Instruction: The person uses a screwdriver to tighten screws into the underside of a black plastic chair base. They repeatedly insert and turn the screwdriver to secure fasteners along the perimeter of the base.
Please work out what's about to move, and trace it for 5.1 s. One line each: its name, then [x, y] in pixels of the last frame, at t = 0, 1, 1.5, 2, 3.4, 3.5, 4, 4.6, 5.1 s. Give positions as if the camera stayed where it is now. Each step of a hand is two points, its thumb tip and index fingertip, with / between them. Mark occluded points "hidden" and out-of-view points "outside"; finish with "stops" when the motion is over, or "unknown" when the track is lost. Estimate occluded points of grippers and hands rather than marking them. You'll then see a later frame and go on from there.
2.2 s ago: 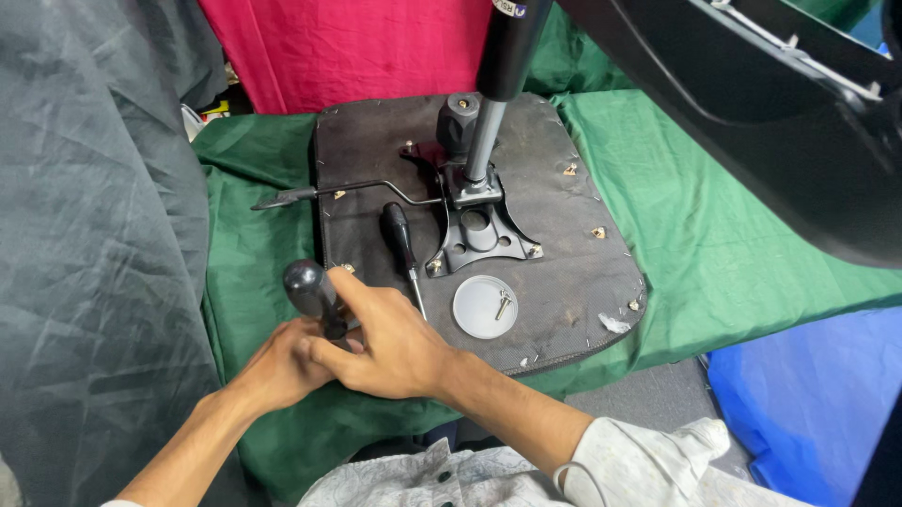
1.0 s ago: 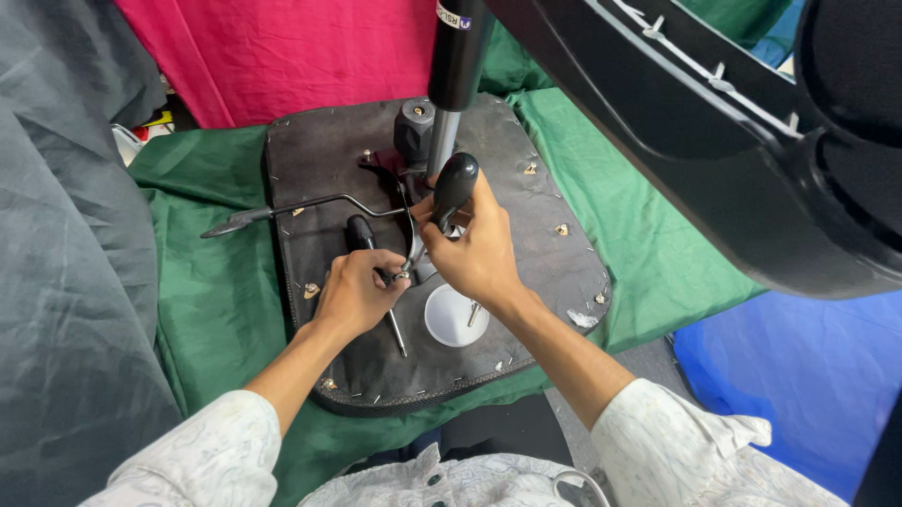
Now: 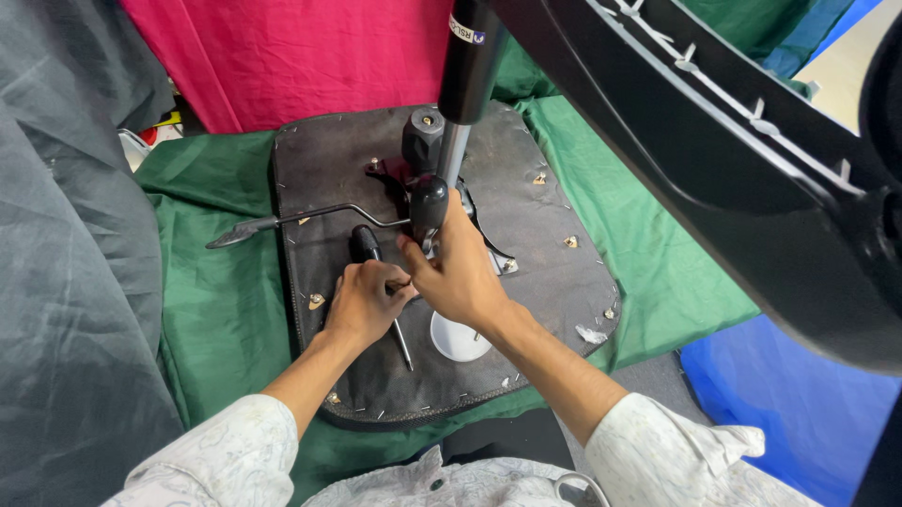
screwdriver with thick black handle: [427, 210] [422, 230] [430, 209] [345, 234] [299, 228] [292, 233] [275, 240] [303, 217] [278, 242]
left hand: [413, 287]/[409, 283] [406, 291]/[401, 292] [404, 297]/[390, 270] [328, 309]/[321, 291] [317, 300]/[304, 300] stops
right hand: [404, 242]/[422, 206] [404, 261]/[416, 223] [403, 245]/[411, 212] [322, 264]/[332, 234] [271, 261]/[310, 236] [270, 265]/[310, 240] [257, 275]/[299, 247] [296, 257]/[300, 221] [267, 271]/[271, 223]

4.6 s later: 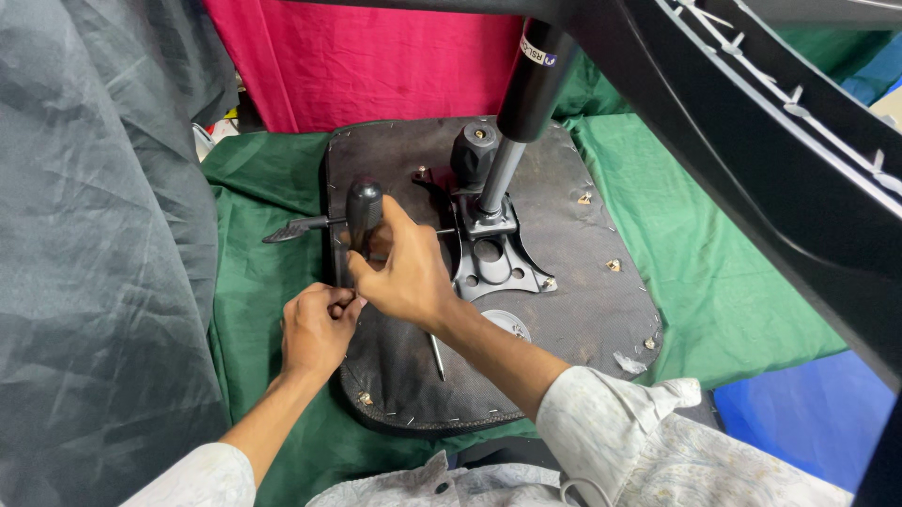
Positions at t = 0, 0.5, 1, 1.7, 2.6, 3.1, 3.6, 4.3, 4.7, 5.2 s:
screwdriver with thick black handle: [364, 215] [341, 238] [354, 232] [356, 230] [318, 245] [368, 232] [365, 266] [371, 275] stops
right hand: [354, 253]/[361, 220] [327, 266]/[336, 220] [348, 266]/[345, 239] [339, 261]/[355, 242] [325, 279]/[336, 256] [356, 268]/[358, 251] [371, 288]/[378, 281] [367, 306]/[380, 299] [368, 306]/[381, 287] [373, 305]/[380, 296]

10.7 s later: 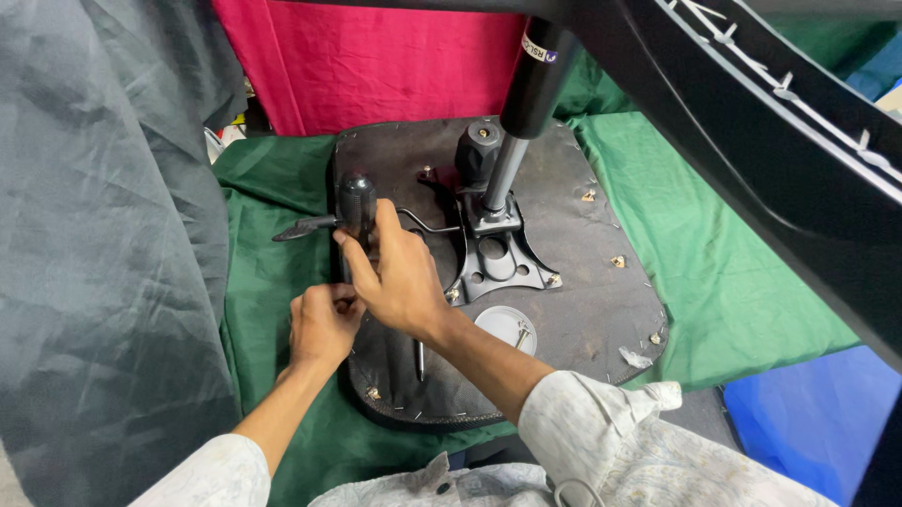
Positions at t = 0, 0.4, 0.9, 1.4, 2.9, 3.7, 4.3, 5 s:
screwdriver with thick black handle: [358, 215] [354, 223] [344, 227] [339, 224] [374, 203] [370, 270] [372, 270] [388, 283]
left hand: [363, 298]/[355, 296] [365, 303]/[360, 296] [358, 301]/[352, 295] [363, 301]/[347, 309] [369, 299]/[356, 292] [366, 293]/[358, 296] [364, 295]/[358, 294] [363, 398]/[370, 365]
right hand: [342, 240]/[371, 233] [344, 252]/[368, 236] [335, 254]/[359, 238] [332, 254]/[355, 241] [354, 220]/[354, 187] [374, 300]/[378, 285] [375, 301]/[371, 290] [357, 301]/[376, 302]

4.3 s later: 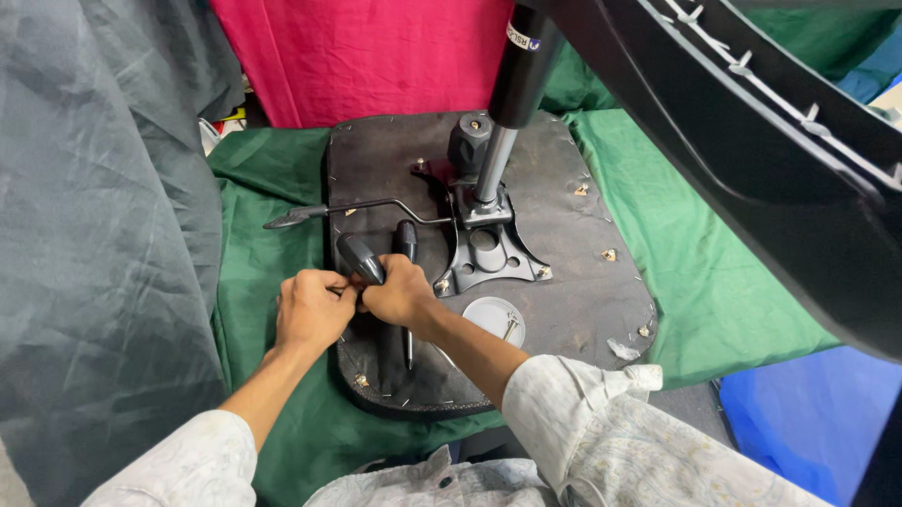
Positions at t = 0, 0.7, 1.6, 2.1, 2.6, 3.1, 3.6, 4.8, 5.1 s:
screwdriver with thick black handle: [362, 262] [374, 272] [360, 338] [352, 352] [341, 328] [382, 307] [388, 320] [358, 353] [344, 342]
left hand: [354, 287]/[348, 286] [351, 388]/[359, 356] [371, 388]/[365, 371] [368, 397]/[359, 377] [371, 392]/[360, 377] [367, 397]/[369, 381] [369, 401]/[370, 384] [372, 404]/[382, 371] [376, 405]/[391, 346]
right hand: [365, 293]/[361, 282] [343, 289]/[362, 292] [330, 371]/[370, 336] [331, 383]/[352, 353] [339, 364]/[339, 335] [358, 335]/[366, 308] [344, 359]/[386, 333] [330, 382]/[378, 360] [335, 378]/[358, 359]

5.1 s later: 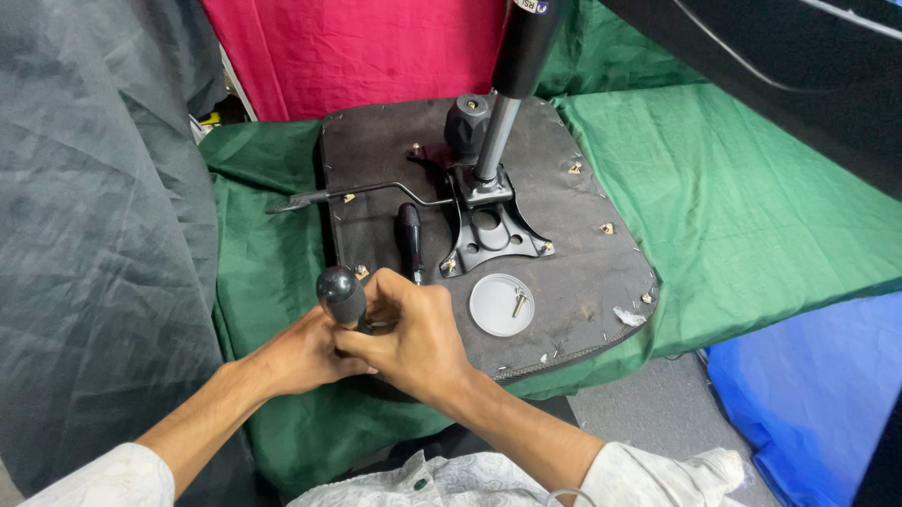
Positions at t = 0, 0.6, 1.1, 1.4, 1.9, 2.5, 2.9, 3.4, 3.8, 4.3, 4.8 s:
screwdriver with thick black handle: [342, 299] [408, 235] [373, 314] [383, 320] [376, 322] [371, 325] [392, 285] [378, 277] [397, 259] [391, 258] [416, 253]
left hand: [372, 372]/[383, 313] [377, 367]/[378, 356] [377, 359]/[370, 356] [376, 352]/[370, 349] [373, 344]/[360, 342] [372, 364]/[373, 346] [381, 358]/[376, 342] [386, 355]/[371, 353] [383, 363]/[380, 352] stops
right hand: [336, 333]/[357, 315] [394, 259]/[388, 249] [394, 364]/[390, 345] [379, 361]/[392, 343] [369, 356]/[395, 340] [386, 359]/[390, 344] [383, 316]/[390, 301] [377, 300]/[387, 293] [375, 278]/[380, 281] [377, 289]/[369, 272] [394, 280]/[409, 256]

